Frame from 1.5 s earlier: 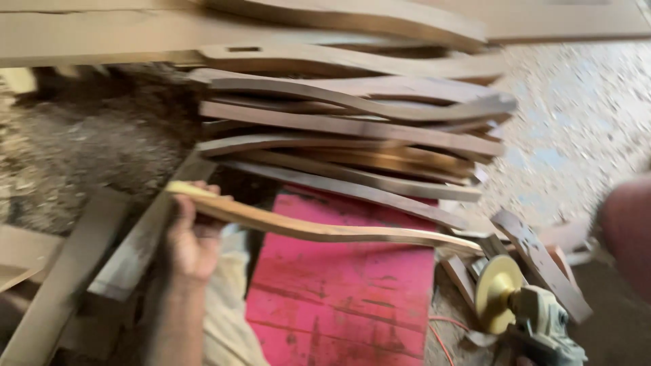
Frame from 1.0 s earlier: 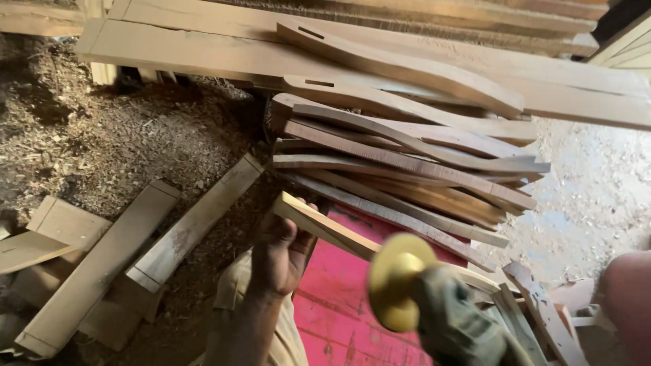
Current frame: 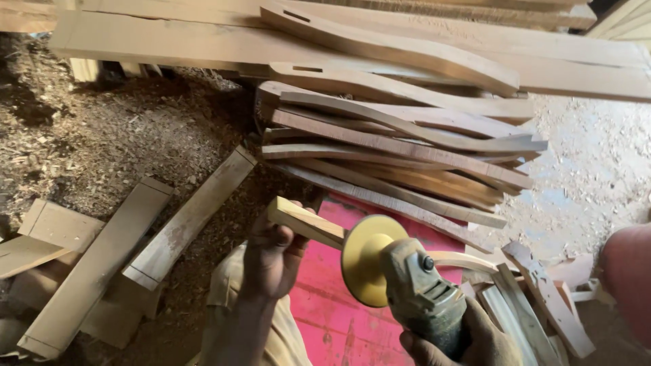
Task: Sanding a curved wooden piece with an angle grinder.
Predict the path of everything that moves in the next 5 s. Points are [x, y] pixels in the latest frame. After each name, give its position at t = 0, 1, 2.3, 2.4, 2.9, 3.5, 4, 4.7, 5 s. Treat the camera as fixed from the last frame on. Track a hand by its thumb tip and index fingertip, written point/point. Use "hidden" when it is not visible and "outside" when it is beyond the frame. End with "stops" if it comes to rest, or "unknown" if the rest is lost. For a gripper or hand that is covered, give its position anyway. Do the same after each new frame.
thin curved wooden slat: [336, 237] [356, 250] [381, 254] [382, 253] [386, 249] [382, 252] [382, 252] [370, 258] [361, 260]
angle grinder with yellow sanding disc: [412, 283] [483, 295] [468, 325] [448, 316] [389, 283] [435, 288] [465, 292] [515, 298] [474, 290]
left hand: [283, 233]/[288, 205] [243, 216]/[248, 205] [282, 210]/[277, 209] [284, 212]/[278, 211] [284, 213]/[277, 212] [284, 214]/[276, 214] [285, 214]/[276, 213] [281, 217]/[274, 215] [275, 220]/[268, 219]
right hand: [407, 338]/[434, 290] [478, 321]/[486, 313] [463, 358]/[491, 339] [439, 348]/[472, 326] [381, 314]/[412, 284] [423, 321]/[453, 301] [451, 321]/[479, 310] [503, 320]/[527, 327] [471, 312]/[499, 308]

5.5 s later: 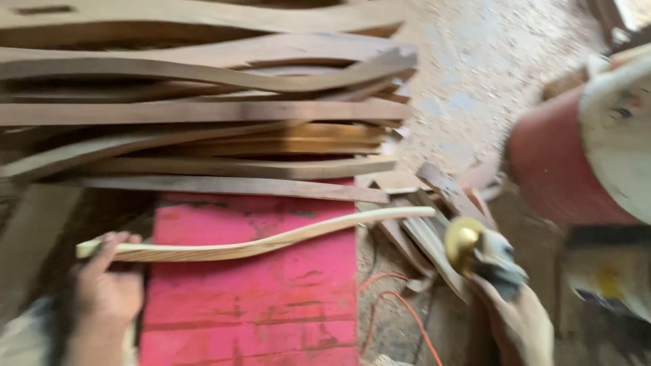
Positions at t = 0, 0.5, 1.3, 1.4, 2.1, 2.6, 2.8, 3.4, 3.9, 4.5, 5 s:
thin curved wooden slat: [264, 245] [305, 233] [317, 231] [318, 231] [317, 234] [325, 227] [325, 226] [318, 214] [199, 218] [221, 238] [225, 240]
angle grinder with yellow sanding disc: [488, 258] [438, 268] [345, 287] [333, 286] [366, 271] [320, 276] [403, 260] [497, 297] [514, 307] [409, 299] [371, 283]
left hand: [110, 240]/[110, 238] [114, 230]/[119, 217] [163, 258]/[164, 233] [161, 257]/[164, 234] [157, 253]/[168, 232] [155, 254]/[162, 231] [158, 253]/[165, 229] [338, 223]/[330, 206] [238, 213]/[224, 208] [241, 252]/[238, 222] [243, 246]/[249, 227]

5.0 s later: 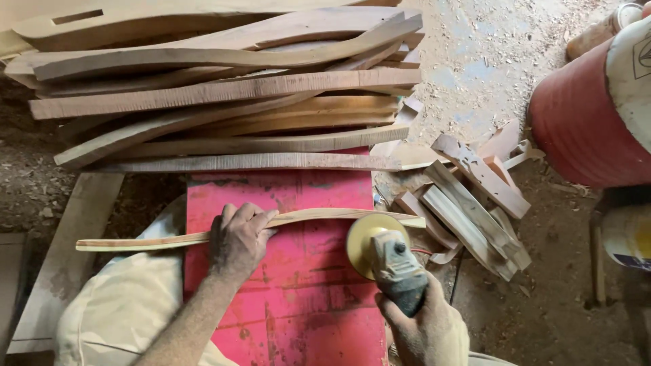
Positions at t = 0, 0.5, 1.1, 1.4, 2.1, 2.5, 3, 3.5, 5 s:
thin curved wooden slat: [254, 225] [251, 228] [248, 230] [242, 230] [241, 227] [266, 220] [251, 224] [245, 225] [273, 225]
angle grinder with yellow sanding disc: [392, 262] [381, 257] [367, 254] [424, 257] [479, 274] [500, 284] [476, 281] [452, 274] [327, 269]
left hand: [271, 230]/[275, 213] [268, 231]/[275, 215] [272, 235]/[276, 215] [268, 234]/[275, 215] [270, 231]/[274, 214] [282, 232]/[284, 207] [273, 233]/[273, 219] [187, 243]/[187, 221] [177, 252]/[195, 223]
right hand: [378, 295]/[417, 272] [372, 292]/[409, 268] [352, 289]/[383, 258] [359, 287]/[390, 261] [456, 297]/[470, 292] [486, 312]/[507, 309] [464, 321]/[488, 301] [441, 314]/[459, 293] [314, 311]/[356, 272]

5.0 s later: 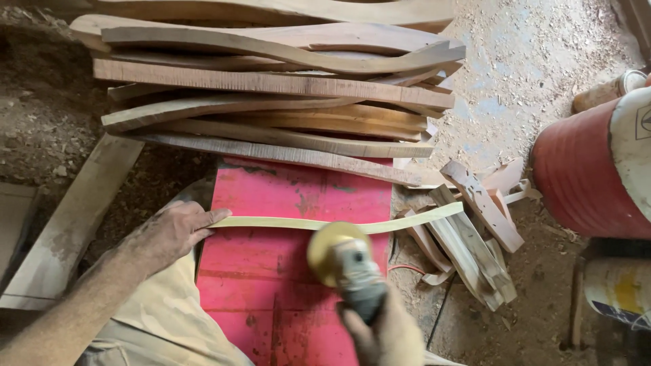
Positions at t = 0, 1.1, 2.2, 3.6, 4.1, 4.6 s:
thin curved wooden slat: [300, 224] [303, 226] [305, 223] [288, 225] [295, 218] [287, 218]
angle grinder with yellow sanding disc: [354, 270] [474, 244] [533, 249] [462, 290] [400, 276] [322, 267]
left hand: [206, 237]/[228, 212] [216, 240]/[232, 213] [239, 241]/[249, 212] [255, 225]/[231, 217] [236, 228]/[245, 208] [231, 223]/[240, 210]
right hand: [341, 309]/[380, 277] [466, 269]/[490, 269] [517, 270]/[522, 273] [451, 327]/[478, 310] [387, 311]/[424, 288] [314, 308]/[349, 269]

